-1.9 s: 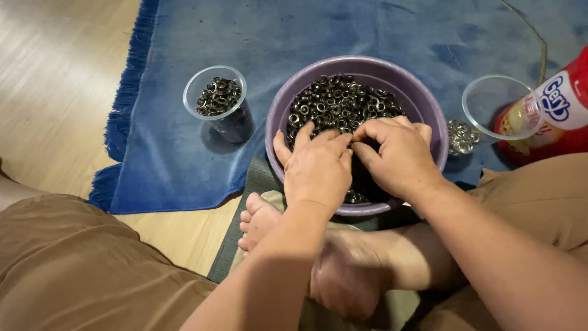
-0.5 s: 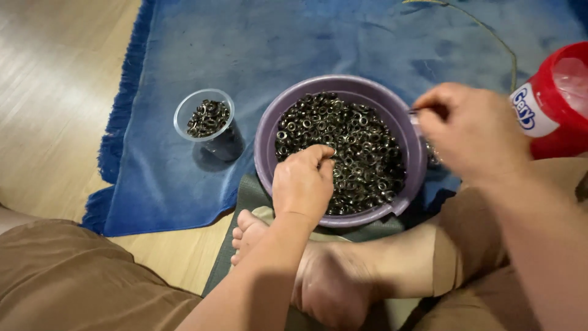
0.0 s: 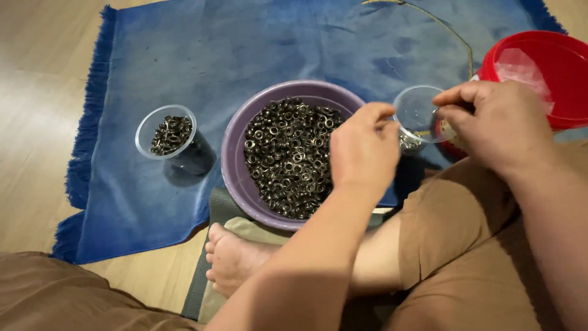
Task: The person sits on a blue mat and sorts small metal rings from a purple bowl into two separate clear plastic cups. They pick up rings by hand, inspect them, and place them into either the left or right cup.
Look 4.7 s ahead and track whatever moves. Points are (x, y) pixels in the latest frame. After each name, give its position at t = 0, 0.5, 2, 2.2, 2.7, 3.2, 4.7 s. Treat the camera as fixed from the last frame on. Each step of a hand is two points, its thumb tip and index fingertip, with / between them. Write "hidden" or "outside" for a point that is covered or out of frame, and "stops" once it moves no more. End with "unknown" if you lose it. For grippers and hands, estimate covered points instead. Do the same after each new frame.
thin dark metal ring: hidden hidden (309, 154) (309, 152) (315, 155) (445, 92) hidden
thin dark metal ring: hidden hidden hidden (295, 153) (341, 134) (398, 109) (421, 101)
left hand: (392, 126)/(396, 112) (383, 123)/(397, 110) (307, 165)/(308, 161) (296, 158)/(299, 155) (309, 159)/(311, 156) (394, 117)/(397, 121) (415, 108)/(424, 95)
right hand: (443, 109)/(438, 104) (435, 104)/(429, 101) (308, 155)/(304, 156) (314, 152)/(309, 151) (318, 160)/(314, 161) (441, 99)/(446, 104) (447, 98)/(439, 102)

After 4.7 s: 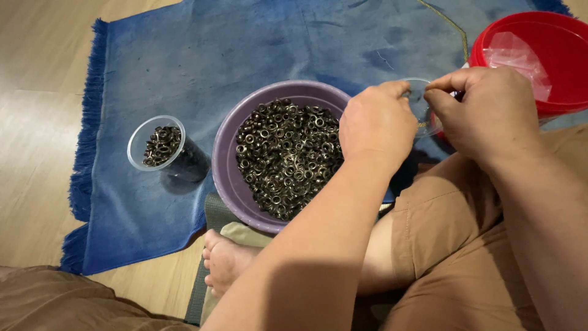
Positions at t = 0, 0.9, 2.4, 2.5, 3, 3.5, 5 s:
thin dark metal ring: hidden hidden (315, 133) (340, 118) (440, 90) hidden hidden
left hand: (400, 102)/(410, 88) (297, 172)/(298, 168) (311, 135)/(313, 133) (336, 120)/(337, 118) (419, 97)/(424, 111) (320, 147)/(312, 137) (295, 158)/(299, 156)
right hand: (432, 90)/(425, 94) (311, 171)/(302, 161) (319, 136)/(313, 136) (344, 124)/(339, 120) (449, 94)/(440, 94) (382, 115)/(376, 113) (300, 147)/(291, 139)

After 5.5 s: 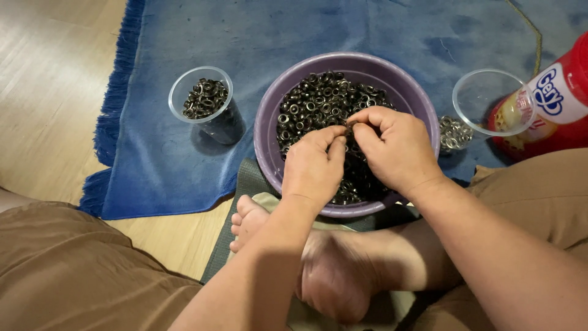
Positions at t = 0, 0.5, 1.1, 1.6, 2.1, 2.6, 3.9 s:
thin dark metal ring: (349, 126) (369, 104) (495, 81) hidden hidden hidden hidden
left hand: (341, 138)/(345, 130) (339, 142)/(340, 132) (335, 139)/(333, 126) (317, 124)/(314, 110) (238, 103)/(228, 90) (341, 128)/(335, 120) (479, 98)/(480, 74)
right hand: (356, 124)/(344, 120) (375, 109)/(369, 102) (507, 79)/(497, 78) (419, 103)/(409, 95) (348, 163)/(341, 150) (343, 130)/(338, 126) (531, 88)/(508, 101)

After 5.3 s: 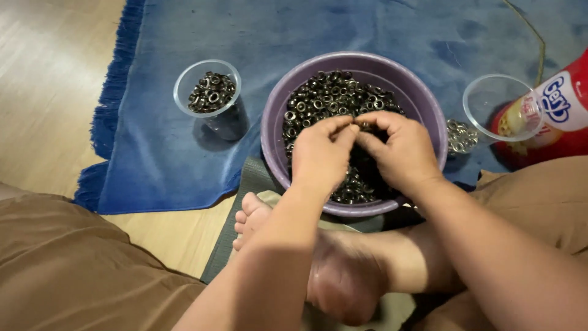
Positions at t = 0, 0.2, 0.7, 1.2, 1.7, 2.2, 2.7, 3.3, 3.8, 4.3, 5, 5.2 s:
left hand: (354, 128)/(351, 119) (338, 121)/(341, 116) (346, 129)/(340, 117) (344, 122)/(345, 120) (326, 115)/(334, 123) (338, 125)/(334, 117) (392, 118)/(384, 112) (256, 79)/(266, 76) (301, 111)/(304, 106) (348, 143)/(347, 137) (343, 158)/(346, 159) (346, 160)/(353, 157)
right hand: (355, 132)/(353, 120) (353, 127)/(350, 115) (349, 136)/(345, 119) (353, 131)/(348, 121) (357, 131)/(356, 112) (377, 123)/(369, 112) (451, 108)/(439, 99) (413, 121)/(410, 110) (338, 165)/(335, 160) (356, 133)/(349, 128) (360, 168)/(362, 159) (362, 160)/(356, 158)

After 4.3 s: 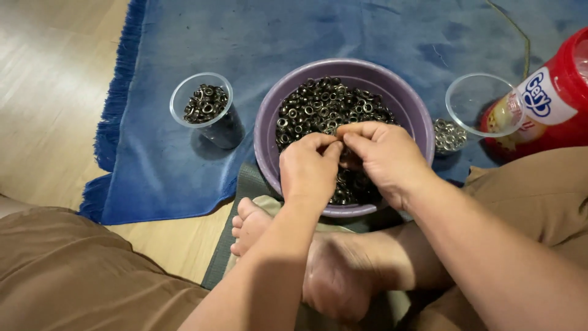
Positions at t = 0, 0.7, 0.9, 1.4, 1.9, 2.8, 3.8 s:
left hand: (338, 146)/(337, 140) (335, 161)/(338, 161) (338, 162)/(344, 160) (339, 142)/(340, 136) (336, 123)/(336, 120) (418, 119)/(422, 113) (321, 128)/(320, 116)
right hand: (345, 135)/(337, 131) (351, 169)/(353, 161) (352, 162)/(347, 160) (349, 140)/(339, 133) (377, 134)/(363, 129) (466, 94)/(456, 85) (359, 118)/(355, 108)

